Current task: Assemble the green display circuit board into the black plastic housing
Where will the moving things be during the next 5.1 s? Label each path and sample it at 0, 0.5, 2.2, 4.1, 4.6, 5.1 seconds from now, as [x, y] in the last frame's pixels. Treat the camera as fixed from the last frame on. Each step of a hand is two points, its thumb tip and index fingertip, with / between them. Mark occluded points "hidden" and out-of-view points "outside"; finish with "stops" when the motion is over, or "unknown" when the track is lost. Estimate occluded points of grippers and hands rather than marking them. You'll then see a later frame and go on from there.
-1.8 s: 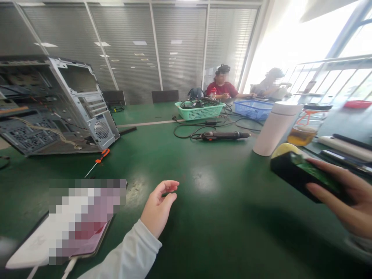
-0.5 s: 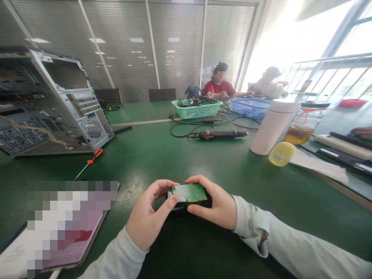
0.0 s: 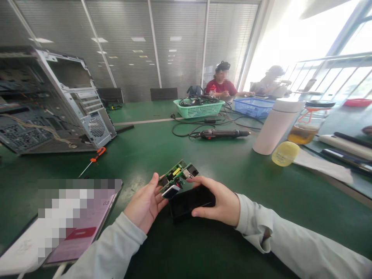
black plastic housing: [192, 203] [198, 213] [313, 190] [313, 190] [291, 187] [269, 183]
green display circuit board: [177, 178] [178, 184] [166, 176] hidden hidden [265, 179]
left hand: [161, 176]/[170, 177] [167, 183]/[177, 181] [159, 180]/[169, 178] [177, 200]/[180, 182] [176, 199]/[179, 182] [171, 192]/[175, 178]
right hand: [192, 215]/[189, 182] [196, 207]/[191, 190] [291, 186]/[292, 160] unknown

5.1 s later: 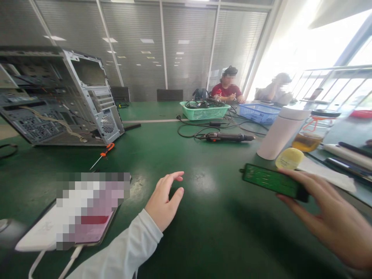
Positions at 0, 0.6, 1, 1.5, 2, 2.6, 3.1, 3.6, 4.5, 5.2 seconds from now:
black plastic housing: [274, 184] [196, 180] [198, 204] [201, 189] [203, 186] [204, 199] [205, 205] [204, 208] [201, 203] [211, 173]
green display circuit board: [271, 180] [193, 174] [180, 205] [190, 194] [199, 184] [197, 187] [194, 190] [191, 192] [176, 176] [167, 176]
left hand: [179, 188]/[183, 175] [181, 185]/[180, 164] [178, 178]/[175, 201] [184, 182]/[185, 182] [190, 190]/[187, 185] [193, 186]/[187, 192] [185, 186]/[185, 188] [179, 192]/[188, 180] [171, 175]/[175, 173] [163, 173]/[179, 174]
right hand: [271, 193]/[265, 171] [204, 185]/[202, 170] [200, 186]/[201, 209] [203, 180]/[204, 179] [202, 192]/[202, 177] [202, 186]/[200, 176] [200, 191]/[197, 185] [199, 193]/[193, 186] [200, 192]/[196, 172] [215, 168]/[206, 174]

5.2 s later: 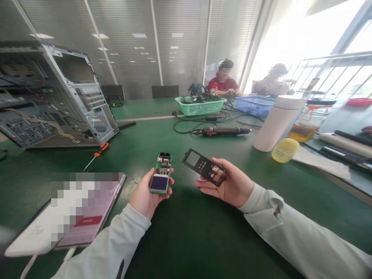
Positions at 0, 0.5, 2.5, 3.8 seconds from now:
black plastic housing: [204, 167] [195, 172] hidden [350, 197]
green display circuit board: [161, 174] [162, 173] [166, 180] [187, 174]
left hand: [156, 171]/[173, 170] [156, 171]/[172, 170] [159, 170]/[180, 180] [166, 169]/[178, 179]
right hand: [210, 163]/[200, 169] [201, 174]/[189, 173] [285, 187]/[282, 165] [191, 168]/[189, 168]

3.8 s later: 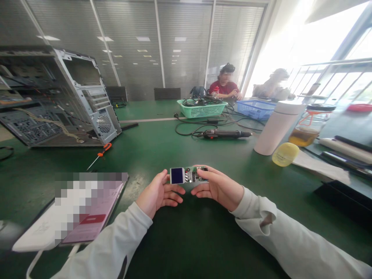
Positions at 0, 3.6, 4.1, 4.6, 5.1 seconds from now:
black plastic housing: [346, 200] [285, 171] [186, 179] [190, 178] [198, 175]
green display circuit board: [189, 175] [289, 165] [185, 176] [189, 169] [190, 172]
left hand: [168, 170]/[180, 180] [173, 185]/[176, 176] [167, 178]/[170, 171] [175, 176]/[176, 169] [172, 173]/[180, 176]
right hand: [194, 170]/[190, 169] [289, 182]/[291, 162] [191, 186]/[188, 170] [194, 183]/[197, 166] [204, 168]/[197, 183]

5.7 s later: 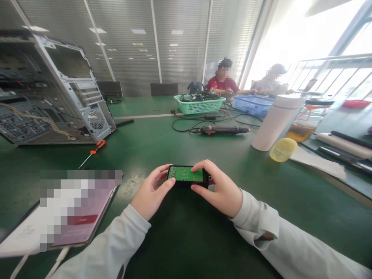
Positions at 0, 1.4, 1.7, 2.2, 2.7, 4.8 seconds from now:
black plastic housing: [189, 177] [191, 195] [191, 197] [192, 205] [197, 171] [334, 190]
green display circuit board: [186, 174] [186, 178] [184, 180] [182, 189] [162, 170] [167, 170]
left hand: [178, 178]/[173, 167] [179, 177]/[173, 176] [174, 176]/[173, 172] [181, 182]/[183, 193] [160, 171]/[170, 179] [158, 170]/[170, 173]
right hand: [195, 184]/[193, 172] [190, 183]/[191, 174] [188, 180]/[191, 180] [189, 186]/[186, 174] [201, 157]/[187, 173] [303, 179]/[308, 156]

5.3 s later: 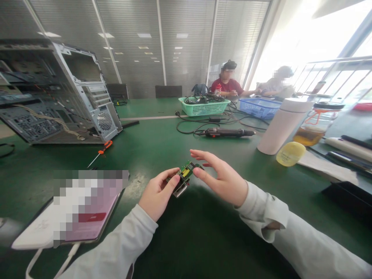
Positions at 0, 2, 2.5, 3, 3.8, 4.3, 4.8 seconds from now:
black plastic housing: [350, 201] [350, 201] hidden hidden [193, 182] [199, 184] [198, 195]
green display circuit board: [185, 177] hidden hidden hidden [190, 182] [187, 188] [184, 196]
left hand: [182, 176]/[181, 170] [170, 177]/[171, 170] [170, 177]/[171, 171] [170, 178]/[172, 171] [172, 172]/[180, 173] [181, 180]/[185, 184] [178, 172]/[178, 193]

